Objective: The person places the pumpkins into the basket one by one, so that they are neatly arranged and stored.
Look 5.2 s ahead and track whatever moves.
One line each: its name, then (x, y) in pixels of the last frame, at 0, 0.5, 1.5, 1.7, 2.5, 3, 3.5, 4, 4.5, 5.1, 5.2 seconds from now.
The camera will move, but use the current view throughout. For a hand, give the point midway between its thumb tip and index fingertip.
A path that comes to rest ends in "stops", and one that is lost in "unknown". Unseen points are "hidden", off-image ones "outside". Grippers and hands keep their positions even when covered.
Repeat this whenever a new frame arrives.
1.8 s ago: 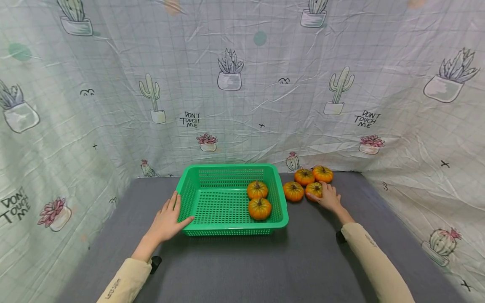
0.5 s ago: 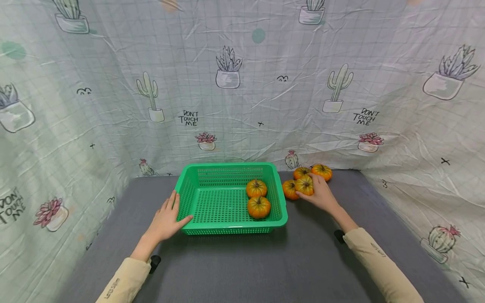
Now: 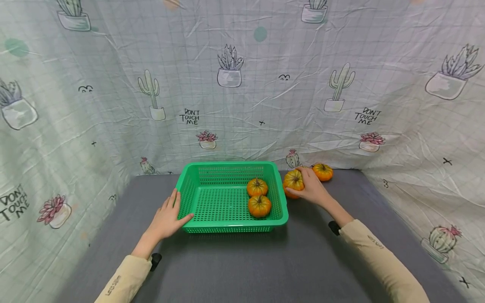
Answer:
small orange pumpkin: (294, 181) (283, 178) (253, 176) (247, 174) (233, 164) (230, 173) (233, 179) (234, 182) (235, 185) stops
right hand: (291, 180) (277, 177) (245, 175) (240, 174) (227, 163) (225, 171) (228, 178) (229, 180) (229, 184) stops

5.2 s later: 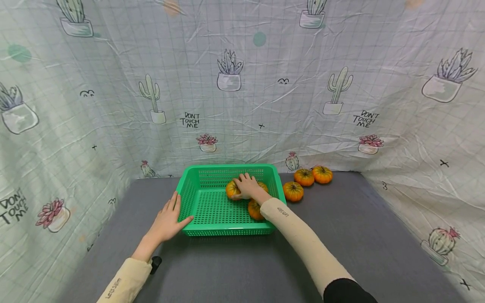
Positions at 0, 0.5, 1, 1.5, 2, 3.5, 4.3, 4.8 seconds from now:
right hand: (230, 189) (229, 190) (228, 188) (229, 179) (244, 180) (294, 185) (290, 186) (287, 187)

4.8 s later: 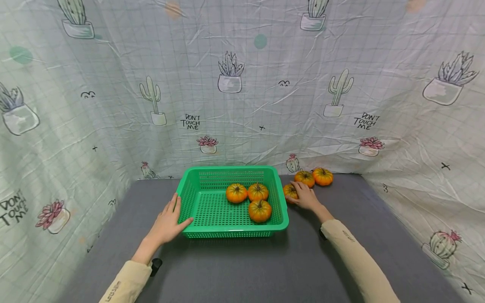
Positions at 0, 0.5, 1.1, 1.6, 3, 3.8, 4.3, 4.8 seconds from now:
small orange pumpkin: (292, 194) (292, 193) (292, 194) (293, 193) (294, 190) (273, 189) (257, 187) (241, 184)
right hand: (287, 189) (288, 191) (287, 191) (289, 191) (289, 189) (267, 188) (249, 185) (234, 181)

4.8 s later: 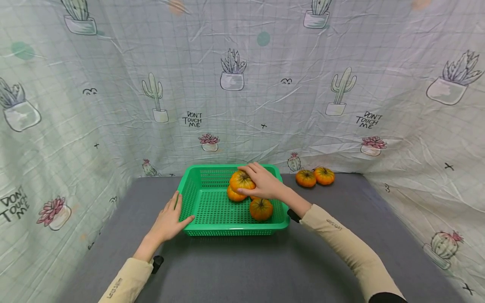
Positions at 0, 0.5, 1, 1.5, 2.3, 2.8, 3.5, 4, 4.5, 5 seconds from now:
small orange pumpkin: (242, 183) (232, 183) (229, 190) (230, 199) (236, 208) stops
right hand: (235, 180) (225, 181) (222, 190) (225, 201) (229, 209) (231, 212) (230, 209) (228, 206) (227, 202) (236, 197)

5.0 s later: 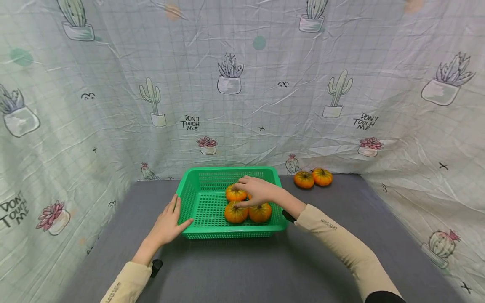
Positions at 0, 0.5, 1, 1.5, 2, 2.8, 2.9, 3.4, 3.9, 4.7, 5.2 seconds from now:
right hand: (233, 199) (258, 191) (280, 189) (299, 178) (316, 172) (321, 171) (321, 172) (319, 175) (325, 178) (323, 181) (323, 182)

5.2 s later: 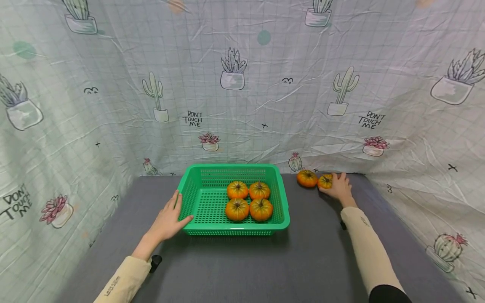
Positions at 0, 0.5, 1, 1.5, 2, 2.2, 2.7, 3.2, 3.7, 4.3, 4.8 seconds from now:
small orange pumpkin: (327, 183) (326, 183) (319, 183) (309, 182) (301, 181) (295, 181) (276, 183) (257, 183) (242, 177) (228, 174) (219, 181)
right hand: (326, 182) (324, 182) (316, 182) (305, 180) (295, 180) (290, 180) (269, 183) (249, 183) (233, 178) (220, 173) (211, 179)

